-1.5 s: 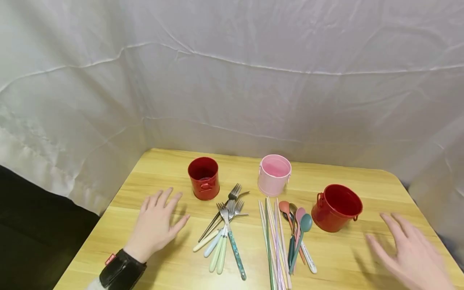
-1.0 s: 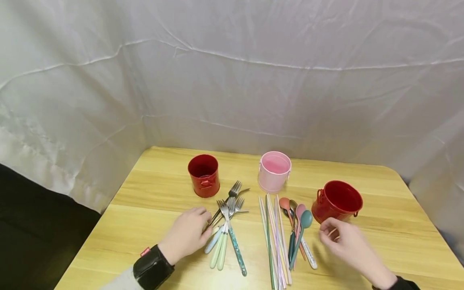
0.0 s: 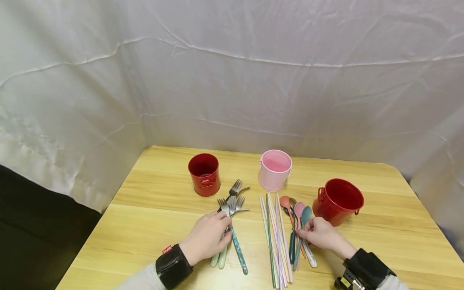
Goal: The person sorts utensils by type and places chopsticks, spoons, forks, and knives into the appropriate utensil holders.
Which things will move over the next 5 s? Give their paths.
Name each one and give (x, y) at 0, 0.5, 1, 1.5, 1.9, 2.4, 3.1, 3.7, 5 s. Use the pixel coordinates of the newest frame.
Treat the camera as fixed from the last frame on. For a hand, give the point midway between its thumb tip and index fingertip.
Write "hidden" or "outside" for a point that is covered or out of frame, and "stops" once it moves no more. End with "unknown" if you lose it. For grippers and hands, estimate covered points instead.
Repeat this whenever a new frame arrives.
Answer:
teal plastic spoon: (300, 236) (305, 238) (316, 230) (340, 199) (363, 174) (348, 181) (337, 187) stops
left hand: (232, 230) (232, 230) (234, 225) (243, 214) (262, 209) (268, 210) (263, 212) (247, 213) (235, 229)
right hand: (301, 234) (303, 234) (312, 223) (337, 195) (359, 174) (345, 180) (345, 188) (316, 208) (300, 229)

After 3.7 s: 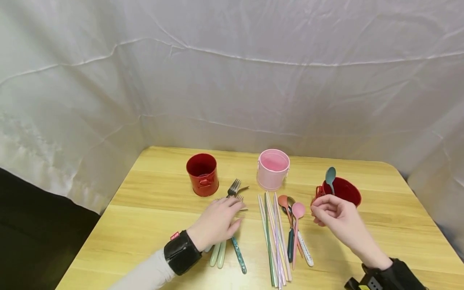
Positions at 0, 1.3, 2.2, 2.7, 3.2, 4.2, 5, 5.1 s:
pink plastic spoon: (297, 231) (296, 230) (306, 229) (310, 214) (326, 196) (363, 173) (343, 187) (348, 188)
left hand: (245, 212) (234, 229) (247, 223) (260, 213) (271, 203) (288, 198) (280, 197) (277, 197)
right hand: (313, 207) (298, 228) (305, 220) (311, 207) (328, 190) (363, 172) (353, 181) (351, 179)

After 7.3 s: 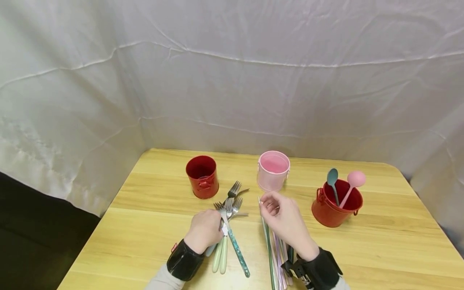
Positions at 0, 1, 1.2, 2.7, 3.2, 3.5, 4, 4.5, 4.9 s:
cream-handled fork: (223, 219) (223, 216) (223, 213) (219, 200) (220, 200) (220, 196) (219, 192) (218, 185) (218, 181)
left hand: (220, 229) (224, 216) (225, 212) (222, 200) (222, 199) (222, 196) (222, 190) (221, 185) (222, 183)

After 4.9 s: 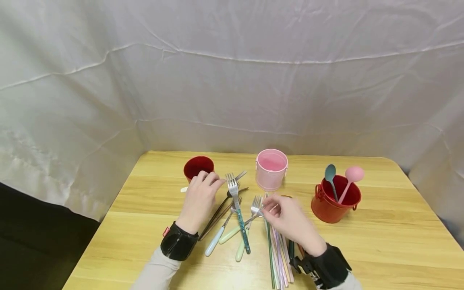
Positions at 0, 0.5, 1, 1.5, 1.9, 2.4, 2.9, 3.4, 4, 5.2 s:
cream-handled fork: (216, 181) (216, 183) (213, 185) (208, 169) (186, 149) (190, 153) (193, 163) stops
fork with teal patterned handle: (239, 212) (240, 214) (244, 217) (252, 218) (253, 217) (251, 227) (252, 224) (254, 217) (236, 179) (203, 160)
left hand: (220, 183) (222, 186) (222, 185) (209, 173) (192, 152) (195, 154) (194, 158) (185, 163) (182, 200) (186, 213)
right hand: (263, 209) (243, 221) (246, 227) (252, 225) (253, 224) (254, 230) (254, 226) (254, 222) (235, 190) (203, 160)

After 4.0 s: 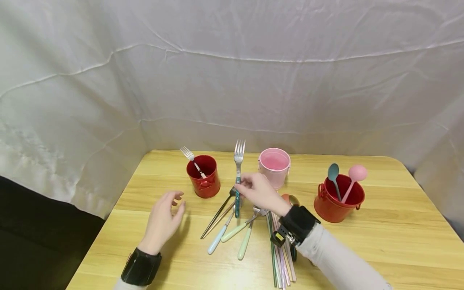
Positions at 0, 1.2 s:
fork with teal patterned handle: (239, 178) (205, 160)
left hand: (185, 198) (188, 211)
right hand: (238, 189) (205, 159)

